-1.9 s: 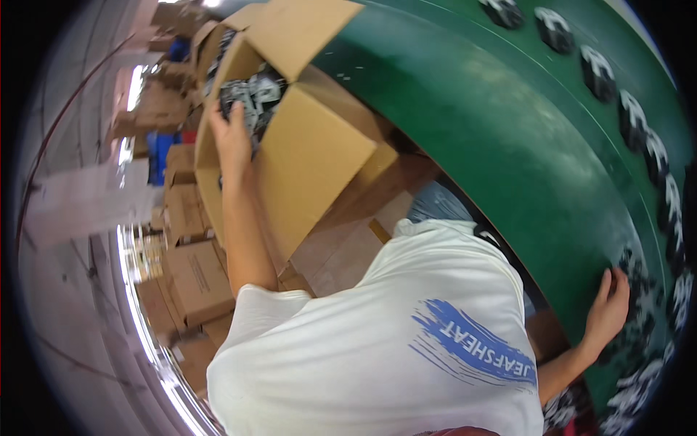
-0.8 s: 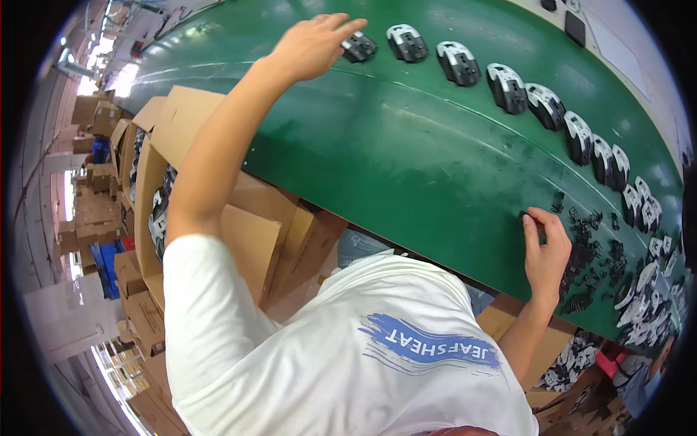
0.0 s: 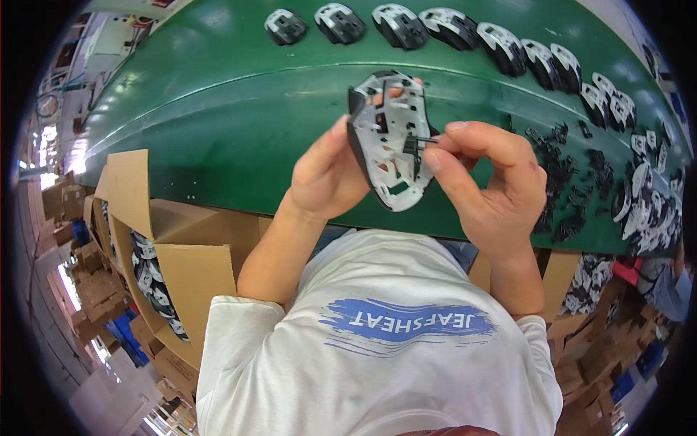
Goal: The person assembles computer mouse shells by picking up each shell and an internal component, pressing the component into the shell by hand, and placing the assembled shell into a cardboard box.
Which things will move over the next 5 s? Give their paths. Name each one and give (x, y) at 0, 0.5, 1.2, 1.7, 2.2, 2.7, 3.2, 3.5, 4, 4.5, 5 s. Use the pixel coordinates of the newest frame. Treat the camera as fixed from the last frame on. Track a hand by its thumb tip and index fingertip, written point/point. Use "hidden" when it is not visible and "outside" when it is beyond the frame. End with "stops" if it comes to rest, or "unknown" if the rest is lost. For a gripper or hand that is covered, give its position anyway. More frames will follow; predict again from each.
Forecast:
black and white mouse shell: (389, 140) (421, 166) (429, 180) (427, 196) (422, 183) (403, 192) (134, 301) hidden hidden hidden hidden
black and white mouse shell: (285, 26) (285, 26) (285, 26) (285, 26) (285, 26) (285, 26) (285, 26) (285, 26) (253, 34) (353, 103) (405, 168)
small black plastic component: (415, 149) (420, 165) (434, 175) (426, 195) (419, 183) (404, 192) hidden hidden hidden hidden hidden
small black plastic component: hidden hidden hidden hidden hidden hidden hidden hidden (484, 177) (405, 174) (435, 161)
left hand: (334, 112)/(398, 81) (395, 136)/(440, 135) (406, 153)/(446, 145) (399, 163)/(443, 160) (408, 198)/(415, 154) (385, 202)/(385, 159) (132, 297)/(128, 299) (113, 270)/(114, 266) (262, 18)/(233, 26) (308, 109)/(351, 62) (397, 200)/(407, 120)
right hand: (432, 156)/(450, 128) (437, 169)/(445, 150) (444, 178)/(453, 166) (451, 182)/(456, 155) (426, 201)/(447, 153) (415, 214)/(434, 155) (508, 179)/(504, 163) (502, 172)/(503, 152) (489, 183)/(489, 171) (419, 178)/(454, 132) (443, 167)/(470, 134)

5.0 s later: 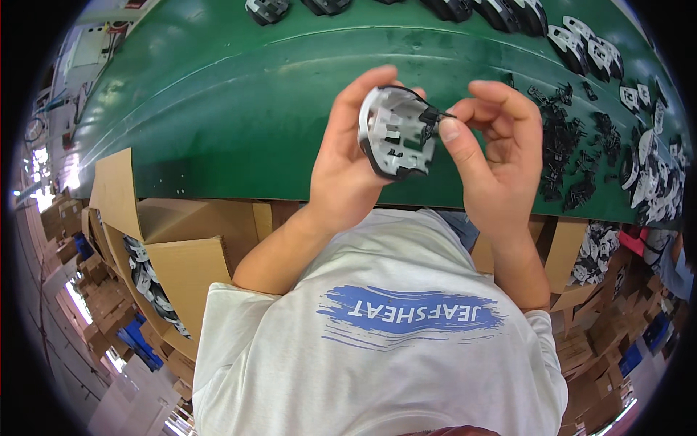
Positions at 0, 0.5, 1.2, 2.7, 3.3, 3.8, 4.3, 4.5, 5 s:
black and white mouse shell: (397, 132) (420, 139) (430, 147) (433, 147) (216, 217) (191, 336) hidden hidden hidden
black and white mouse shell: (267, 9) (267, 9) (267, 9) (267, 9) (267, 9) (267, 9) (267, 9) (232, 19) (317, 6)
small black plastic component: (431, 121) (443, 121) (428, 147) (428, 154) (215, 214) hidden hidden hidden hidden
small black plastic component: hidden hidden hidden hidden hidden hidden hidden (501, 143) (481, 143)
left hand: (392, 168)/(394, 77) (379, 135)/(417, 90) (404, 176)/(420, 96) (414, 165)/(413, 121) (205, 243)/(195, 198) (172, 341)/(171, 337) (155, 83)/(153, 64) (232, 4)/(206, 16) outside
right hand: (442, 126)/(470, 88) (453, 132)/(505, 67) (442, 146)/(460, 154) (436, 165)/(463, 125) (518, 139)/(525, 127) (523, 145)/(523, 131) (516, 163)/(519, 158) (502, 145)/(508, 141) (486, 150)/(493, 139)

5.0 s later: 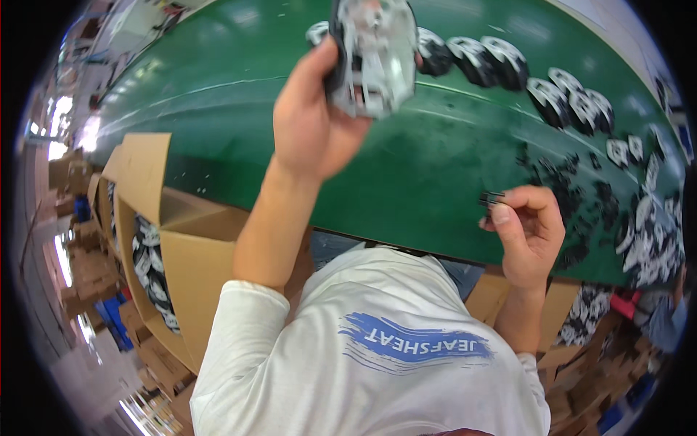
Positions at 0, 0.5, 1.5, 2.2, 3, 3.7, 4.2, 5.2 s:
black and white mouse shell: (372, 54) (425, 184) (449, 208) (448, 216) (456, 204) (245, 211) (175, 329) hidden
black and white mouse shell: (318, 35) (318, 35) (318, 35) (318, 35) (318, 35) (318, 35) (318, 35) (263, 37)
small black plastic component: (491, 202) (504, 188) (455, 214) (449, 216) (449, 213) hidden hidden hidden
small black plastic component: hidden hidden hidden hidden hidden hidden (531, 151) (507, 225)
left hand: (318, 37)/(367, 13) (434, 223)/(442, 130) (425, 214)/(457, 170) (427, 216)/(457, 177) (434, 224)/(443, 178) (237, 229)/(247, 190) (152, 327)/(164, 323) (253, 19)/(266, 22)
right hand: (494, 208)/(501, 199) (509, 190)/(513, 176) (467, 212)/(476, 215) (468, 223)/(475, 210) (454, 226)/(472, 169) (488, 194)/(498, 163) (524, 152)/(529, 139) (504, 227)/(514, 213)

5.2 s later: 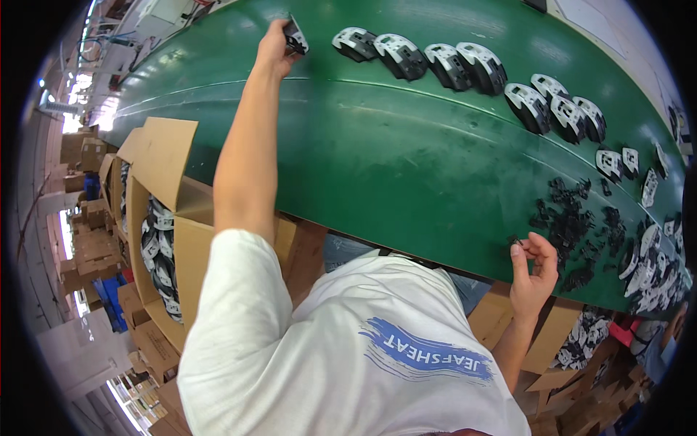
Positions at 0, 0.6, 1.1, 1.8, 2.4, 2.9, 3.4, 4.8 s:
black and white mouse shell: (294, 38) (451, 185) (463, 204) (464, 202) (469, 207) (470, 210) (467, 197) (449, 232)
small black plastic component: (517, 243) (476, 192) (483, 179) (468, 211) (471, 214) (472, 214) (458, 206) (448, 242)
left hand: (286, 19)/(298, 23) (423, 161)/(470, 129) (432, 163)/(491, 180) (453, 245)/(468, 168) (460, 256)/(471, 178) (453, 234)/(470, 193) (443, 218)/(449, 181) (438, 202)/(464, 193)
right hand: (515, 245)/(525, 232) (490, 200)/(515, 188) (496, 181)/(519, 159) (484, 214)/(488, 217) (482, 218)/(487, 217) (484, 229)/(510, 193) (461, 221)/(489, 175) (466, 271)/(488, 193)

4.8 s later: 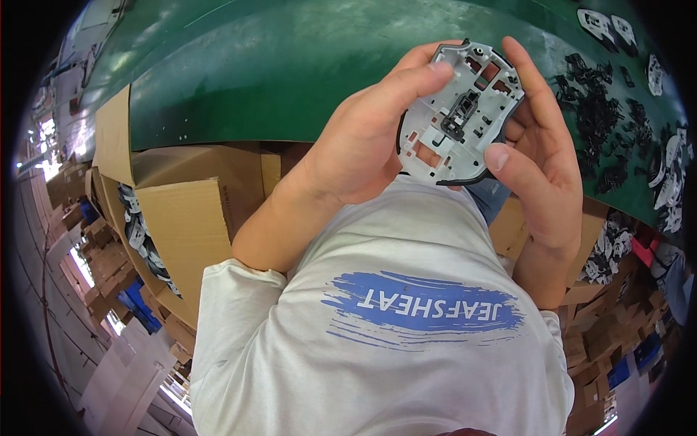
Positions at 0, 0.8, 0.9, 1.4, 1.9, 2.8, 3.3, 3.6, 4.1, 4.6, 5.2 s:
black and white mouse shell: (457, 113) (255, 91) (180, 144) (170, 282) hidden hidden hidden hidden hidden hidden hidden
black and white mouse shell: outside outside outside outside outside outside outside outside (505, 77) (489, 109) (467, 118)
small black plastic component: (460, 116) (250, 89) (175, 143) hidden hidden hidden hidden hidden hidden hidden hidden
small black plastic component: hidden hidden (545, 80) (503, 48) (513, 79) (498, 72) (509, 117) (530, 86) (574, 83) (511, 66) (495, 131)
left hand: (432, 54)/(468, 51) (197, 99)/(228, 64) (143, 172)/(154, 135) (167, 276)/(168, 273) outside outside outside outside (495, 99)/(491, 10) (457, 40)/(523, 76) (436, 87)/(495, 44)
right hand: (498, 152)/(501, 50) (541, 89)/(551, 79) (537, 82)/(541, 71) (499, 47)/(501, 35) (520, 83)/(521, 75) (509, 78)/(508, 66) (519, 116)/(521, 105) (528, 93)/(545, 75) (568, 96)/(587, 81) (527, 69)/(549, 60) (515, 136)/(523, 122)

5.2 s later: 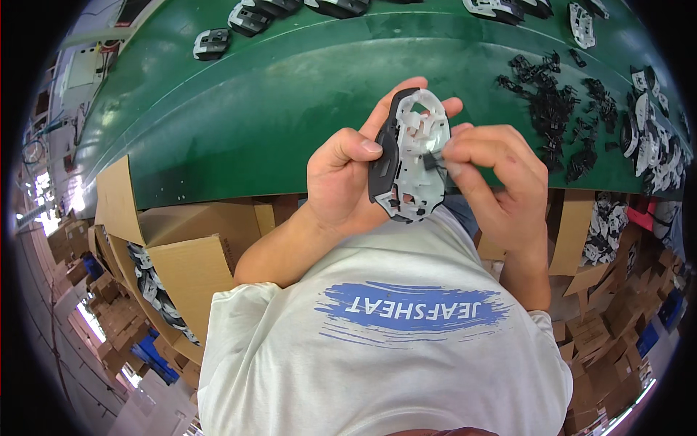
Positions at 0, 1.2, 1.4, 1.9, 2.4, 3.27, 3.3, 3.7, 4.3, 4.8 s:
black and white mouse shell: (411, 155) (456, 161) (451, 144) (422, 150) (422, 153) (415, 147) (416, 145) (417, 124) (410, 131) (406, 138)
small black plastic component: (432, 162) (460, 81) (467, 65) (423, 166) (418, 149) (410, 145) (412, 145) (413, 124) (405, 134) (399, 137)
left hand: (370, 143)/(423, 82) (409, 190)/(397, 80) (390, 92)/(458, 89) (372, 125)/(427, 83) (388, 112)/(426, 84) (369, 96)/(419, 82) (370, 97)/(420, 87) (405, 149)/(406, 112) (392, 150)/(393, 113) (390, 154)/(389, 117)
right hand: (453, 161)/(454, 149) (466, 90)/(465, 65) (490, 66)/(499, 34) (438, 161)/(441, 144) (429, 145)/(428, 136) (444, 154)/(448, 96) (442, 152)/(447, 95) (432, 144)/(448, 85) (410, 151)/(431, 81) (404, 156)/(419, 88)

